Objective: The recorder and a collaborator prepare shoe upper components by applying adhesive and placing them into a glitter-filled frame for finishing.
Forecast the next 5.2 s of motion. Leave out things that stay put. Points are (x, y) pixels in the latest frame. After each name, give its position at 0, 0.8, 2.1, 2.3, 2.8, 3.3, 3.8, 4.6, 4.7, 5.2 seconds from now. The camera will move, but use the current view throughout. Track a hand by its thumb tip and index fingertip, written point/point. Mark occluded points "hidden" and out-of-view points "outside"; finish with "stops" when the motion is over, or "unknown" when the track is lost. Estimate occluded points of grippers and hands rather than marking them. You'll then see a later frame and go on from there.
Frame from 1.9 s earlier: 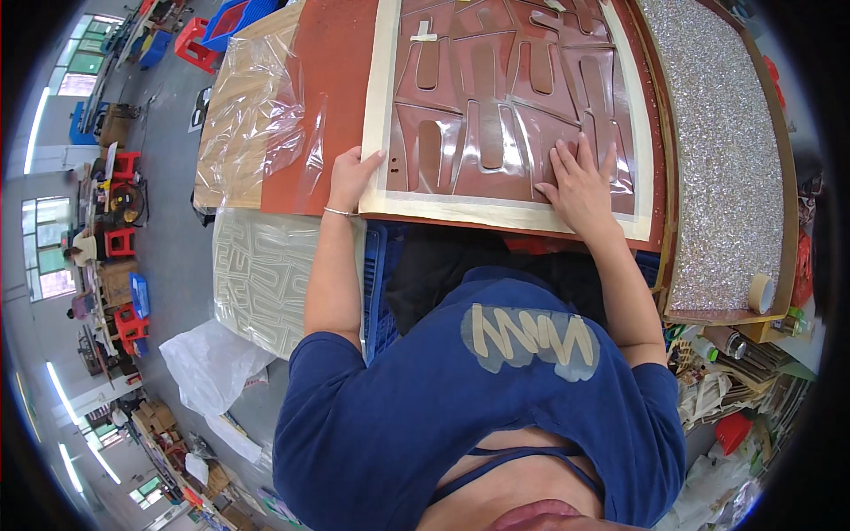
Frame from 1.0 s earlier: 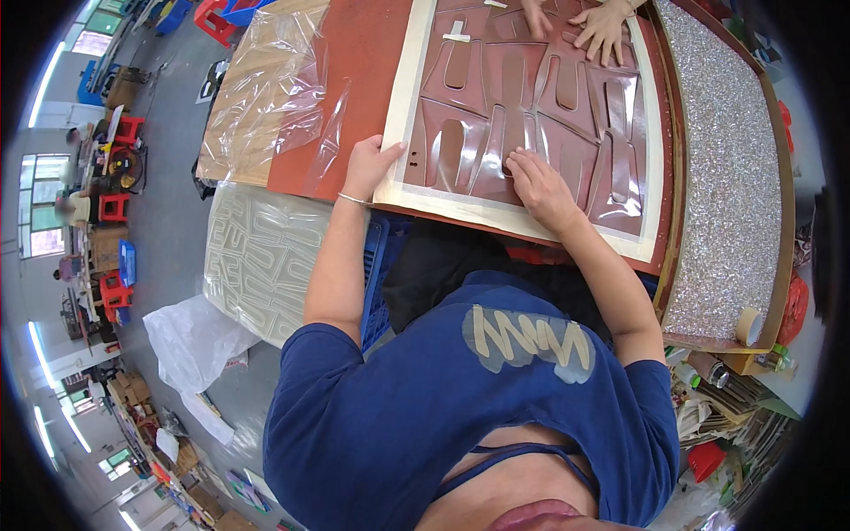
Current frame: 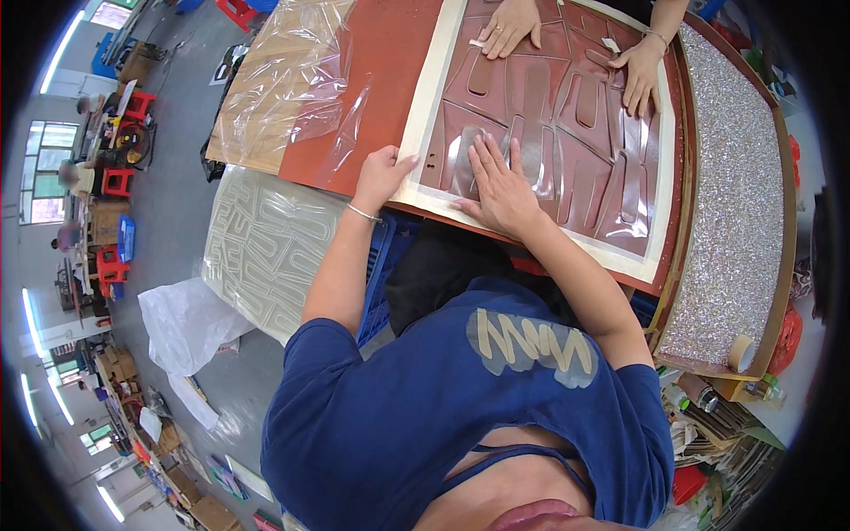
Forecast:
left hand: (417, 158)/(408, 162) (477, 123)/(458, 92) (469, 127)/(469, 99) (466, 125)/(467, 101) (474, 124)/(465, 96) (470, 125)/(461, 97) unknown
right hand: (457, 202)/(475, 148) (467, 193)/(475, 148) (509, 61)/(537, 43) (536, 81)/(575, 72) (624, 177)/(657, 171) (614, 163)/(645, 146) (577, 189)/(601, 155) (528, 136)/(542, 109) (521, 150)/(546, 115) (581, 170)/(618, 142)

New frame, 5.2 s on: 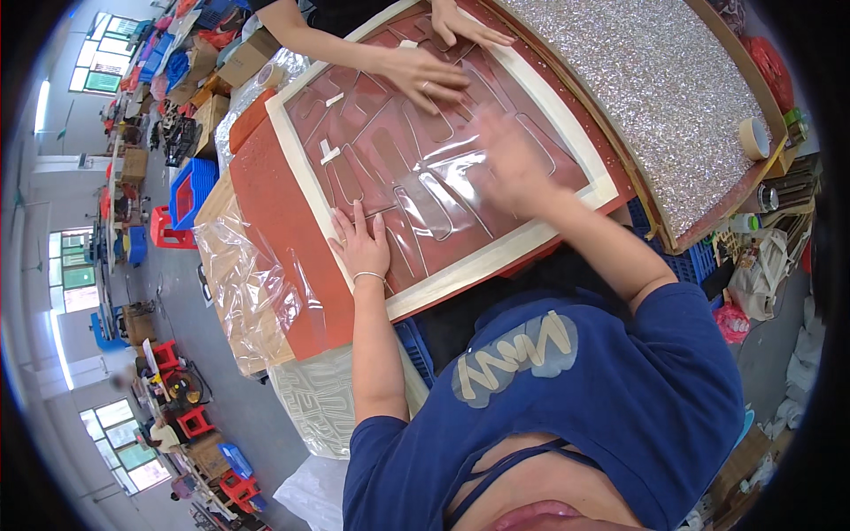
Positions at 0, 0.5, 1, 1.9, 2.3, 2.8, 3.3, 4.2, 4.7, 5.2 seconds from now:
right hand: (471, 179)/(473, 127) (455, 125)/(451, 85) (458, 92)/(457, 75) (480, 78)/(475, 64) (477, 81)/(473, 63) (476, 71)/(480, 59) (477, 73)/(472, 63) (475, 63)/(473, 57) (476, 63)/(476, 58) (473, 80)/(469, 71)

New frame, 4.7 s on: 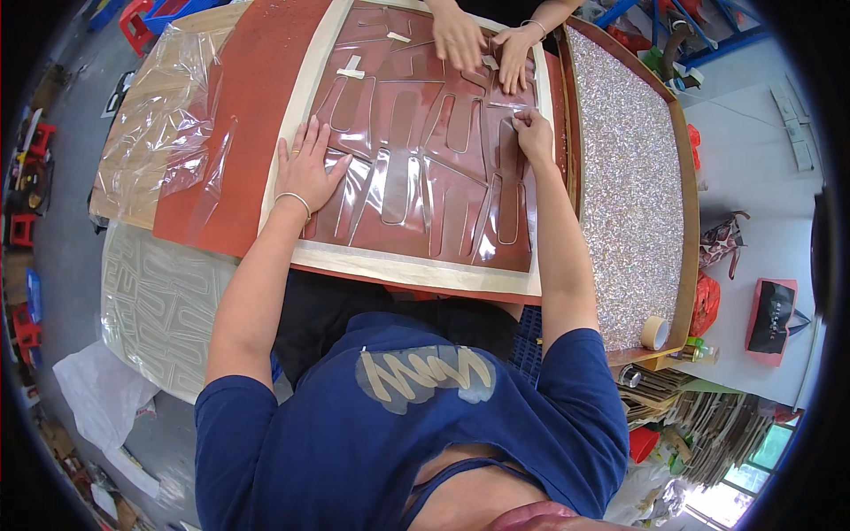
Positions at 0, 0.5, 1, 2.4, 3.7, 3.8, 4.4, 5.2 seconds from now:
clear plastic stencil sheet with cream tape border: (421, 133) (421, 133) (421, 133) (425, 125) (419, 128) (417, 124) (403, 121) (464, 134)
roll of beige masking tape: (655, 333) (655, 333) (655, 333) (655, 333) (655, 333) (655, 333) (666, 330) (671, 346)
right hand: (513, 120)/(517, 117) (503, 129)/(506, 121) (336, 246)/(350, 186) (339, 305)/(344, 247) (615, 314)/(638, 310) (624, 315)/(645, 313) (654, 313)/(657, 314) (460, 331)/(497, 290)

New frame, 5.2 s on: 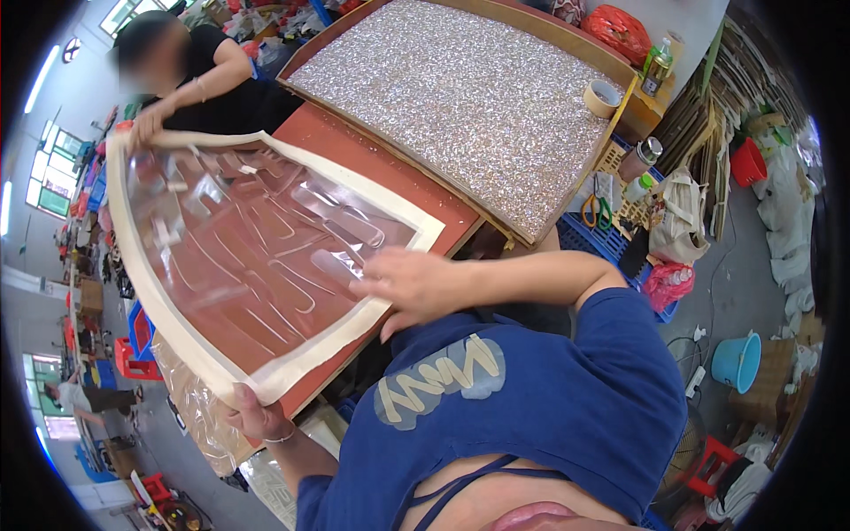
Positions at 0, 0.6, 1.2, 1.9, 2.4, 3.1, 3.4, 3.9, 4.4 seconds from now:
clear plastic stencil sheet with cream tape border: (259, 252) (423, 65) (433, 76) (444, 88) stops
roll of beige masking tape: (602, 98) (602, 98) (598, 88) (507, 106) (523, 75) (511, 40) (484, 34) (446, 40) (473, 47)
left hand: (235, 390)/(226, 363) (477, 120)/(470, 102) unknown
right hand: (386, 328)/(361, 287) (534, 75)/(535, 85) (578, 82)/(595, 83) (509, 106)/(506, 86) (520, 87)/(519, 76) (502, 49)/(504, 35) (473, 45)/(475, 27) (442, 54)/(445, 34) (473, 63)/(471, 37)

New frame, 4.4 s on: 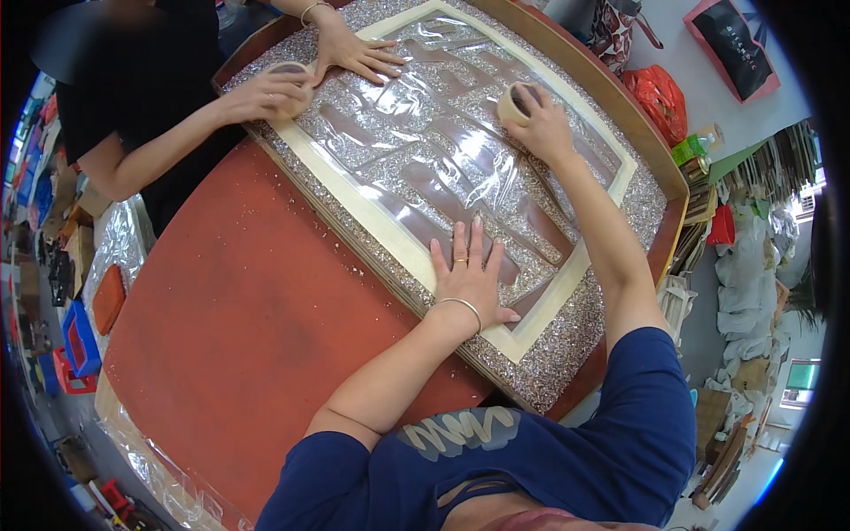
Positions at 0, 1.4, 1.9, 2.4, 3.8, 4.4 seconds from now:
roll of beige masking tape: (521, 108) (363, 143) (357, 150) (593, 149) (551, 190) (555, 192)
right hand: (509, 126)/(518, 87) (364, 167)/(355, 120) (358, 177)/(347, 126) (576, 157)/(590, 130) (531, 211)/(537, 171) (540, 216)/(554, 175)

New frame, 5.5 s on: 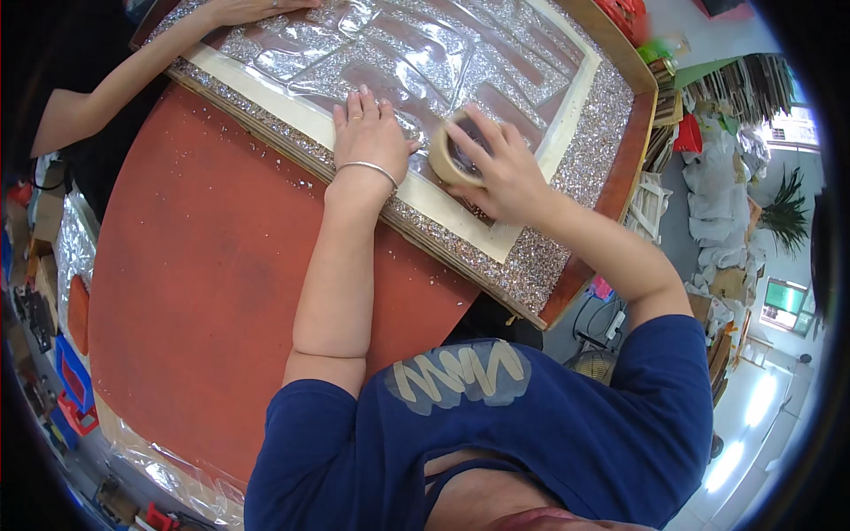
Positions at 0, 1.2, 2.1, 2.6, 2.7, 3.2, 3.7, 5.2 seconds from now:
roll of beige masking tape: (461, 150) (456, 47) (561, 67) (537, 56) (537, 52) (502, 59) (480, 81) (490, 68)
left hand: (410, 141)/(382, 100) (495, 216)/(511, 182) (454, 192)/(475, 159) unknown
right hand: (460, 188)/(448, 131) (439, 76)/(440, 44) (533, 72)/(557, 48) (511, 74)/(534, 40) (511, 71)/(534, 36) (476, 75)/(490, 43) (485, 109)/(477, 79) (476, 90)/(483, 56)

